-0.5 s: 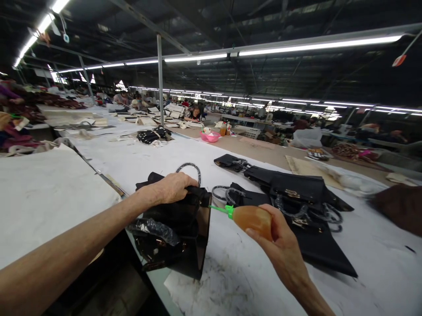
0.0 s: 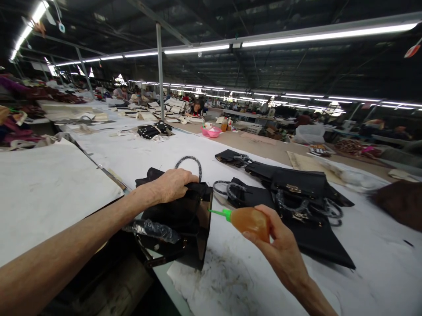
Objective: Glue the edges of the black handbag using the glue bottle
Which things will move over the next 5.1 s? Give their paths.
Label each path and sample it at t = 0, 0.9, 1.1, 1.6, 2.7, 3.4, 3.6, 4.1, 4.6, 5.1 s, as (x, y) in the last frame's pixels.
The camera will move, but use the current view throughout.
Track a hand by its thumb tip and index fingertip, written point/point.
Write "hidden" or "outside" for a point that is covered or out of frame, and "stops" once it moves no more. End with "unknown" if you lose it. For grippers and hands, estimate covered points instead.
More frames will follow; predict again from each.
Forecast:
black handbag with plastic-wrapped handles: (175, 221) (173, 225) (173, 227) (172, 213) (177, 247) (175, 255) stops
amber glue bottle with green nozzle: (249, 221) (244, 242) (244, 246) (248, 243) (240, 233) (244, 243) (244, 241) (244, 246) stops
left hand: (186, 188)/(194, 191) (182, 194)/(193, 194) (182, 195)/(192, 195) (183, 186)/(195, 183) (172, 217)/(195, 207) (166, 236)/(189, 223) (164, 237)/(189, 223) (161, 242)/(188, 228) stops
right hand: (247, 228)/(254, 209) (241, 250)/(246, 229) (241, 254)/(246, 234) (246, 250)/(253, 229) (236, 239)/(242, 222) (241, 250)/(245, 230) (241, 248)/(244, 229) (242, 252)/(246, 233) stops

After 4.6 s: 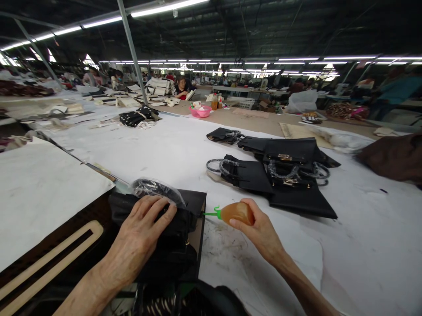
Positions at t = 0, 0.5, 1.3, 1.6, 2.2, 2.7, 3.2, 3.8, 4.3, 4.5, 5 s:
amber glue bottle with green nozzle: (236, 214) (236, 217) (237, 231) (239, 239) (241, 254) (245, 261) (246, 259) (248, 263) (249, 271) (247, 260) (240, 238)
right hand: (232, 218)/(239, 204) (233, 221)/(239, 207) (236, 237)/(239, 221) (236, 246)/(238, 227) (239, 263)/(241, 241) (245, 266)/(245, 248) (248, 256)/(248, 246) (249, 257)/(249, 252) (250, 267)/(251, 257) (246, 261)/(251, 245) (237, 244)/(246, 225)

